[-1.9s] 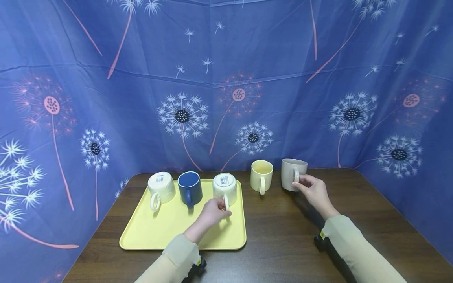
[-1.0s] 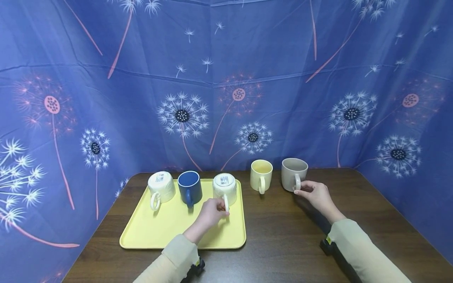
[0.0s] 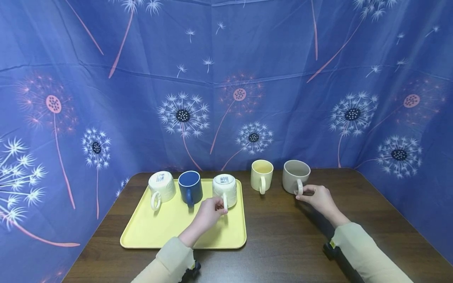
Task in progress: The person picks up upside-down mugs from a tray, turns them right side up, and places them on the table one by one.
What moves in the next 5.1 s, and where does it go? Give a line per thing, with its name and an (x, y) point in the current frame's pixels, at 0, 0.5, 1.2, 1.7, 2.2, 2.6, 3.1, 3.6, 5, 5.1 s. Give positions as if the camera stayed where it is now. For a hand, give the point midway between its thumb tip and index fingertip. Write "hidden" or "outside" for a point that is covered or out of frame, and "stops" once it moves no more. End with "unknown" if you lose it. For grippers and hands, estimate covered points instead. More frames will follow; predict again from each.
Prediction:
white embossed mug: (224, 191) (224, 192) (224, 192) (224, 194) (227, 193) (230, 195) (237, 199) (245, 207) (254, 230) (254, 230)
left hand: (230, 212) (230, 209) (226, 205) (224, 203) (226, 203) (228, 205) (234, 210) (240, 217) (250, 228) (251, 228)
right hand: (304, 196) (309, 196) (309, 191) (299, 190) (287, 191) (275, 193) (257, 198) (251, 203) (254, 220) (254, 220)

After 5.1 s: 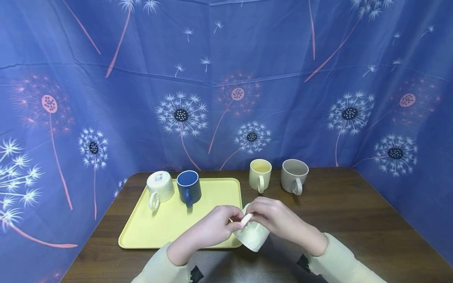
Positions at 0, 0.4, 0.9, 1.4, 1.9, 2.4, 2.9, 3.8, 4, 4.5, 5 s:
white embossed mug: (253, 230) (255, 232) (258, 233) (259, 232) (259, 232) (253, 232) (247, 234) (241, 229) (242, 230) (241, 231) (243, 226)
left hand: (249, 228) (252, 223) (254, 221) (253, 219) (252, 220) (250, 216) (251, 214) (251, 212) (251, 213) (252, 215) (257, 214)
right hand: (253, 219) (257, 217) (263, 214) (268, 214) (267, 214) (266, 214) (265, 220) (261, 226) (259, 227) (257, 231) (260, 231)

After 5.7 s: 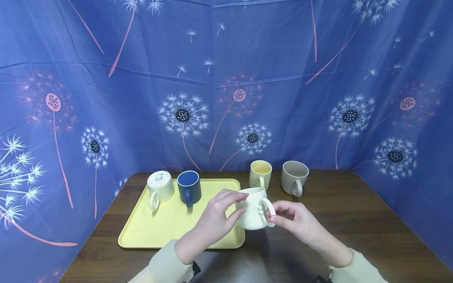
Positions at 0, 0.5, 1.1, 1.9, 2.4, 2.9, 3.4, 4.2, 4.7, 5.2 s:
white embossed mug: (253, 209) (263, 196) (282, 181) (310, 165) (325, 162) (336, 162) (334, 163) (329, 172) (325, 174) (326, 176)
left hand: (251, 205) (238, 204) (217, 201) (196, 200) (190, 203) (189, 205) (192, 208) stops
right hand: (274, 219) (287, 209) (303, 199) (327, 185) (339, 179) (346, 177) (344, 179) (338, 182) (336, 186) (334, 194)

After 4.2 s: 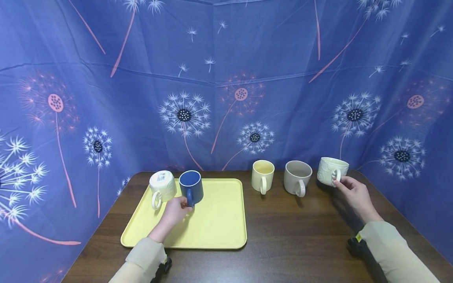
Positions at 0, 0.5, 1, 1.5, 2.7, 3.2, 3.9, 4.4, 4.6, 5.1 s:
dark blue mug: (191, 187) (191, 187) (191, 187) (191, 187) (192, 190) (192, 190) (192, 191) (193, 191) (195, 192) (200, 193)
left hand: (193, 210) (194, 211) (195, 210) (193, 212) (191, 209) (192, 207) (192, 203) (194, 200) (194, 200) (199, 200)
right hand: (342, 182) (340, 186) (338, 195) (338, 200) (344, 200) (341, 198) (327, 191) (317, 192) (314, 192) (306, 193)

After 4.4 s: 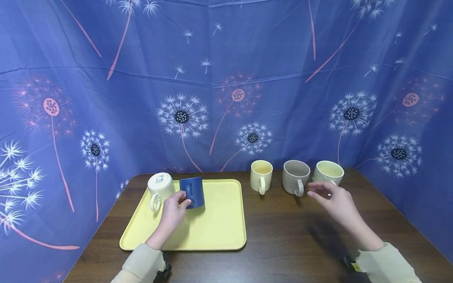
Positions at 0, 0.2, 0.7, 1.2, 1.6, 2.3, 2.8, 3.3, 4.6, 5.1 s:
dark blue mug: (192, 193) (194, 194) (198, 195) (204, 195) (210, 197) (221, 207) (229, 213) (235, 221) (247, 241) (249, 239)
left hand: (192, 202) (193, 201) (197, 201) (203, 202) (207, 205) (218, 212) (225, 219) (232, 224) (244, 239) (244, 234)
right hand: (315, 191) (312, 191) (304, 192) (294, 193) (284, 193) (267, 201) (255, 206) (248, 211) (251, 226) (254, 225)

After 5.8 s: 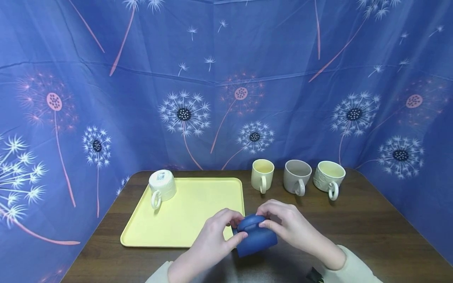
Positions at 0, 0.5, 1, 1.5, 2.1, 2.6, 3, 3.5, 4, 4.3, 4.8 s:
dark blue mug: (255, 237) (255, 235) (250, 235) (248, 235) (243, 240) (243, 247) (242, 246) (242, 240) (243, 231) (244, 224) (250, 212)
left hand: (250, 231) (249, 226) (249, 222) (249, 219) (250, 221) (252, 227) (254, 227) (255, 227) (252, 222) (243, 218) (226, 213)
right hand: (262, 223) (263, 222) (262, 223) (261, 224) (258, 231) (257, 241) (257, 246) (257, 244) (258, 240) (261, 236) (266, 227)

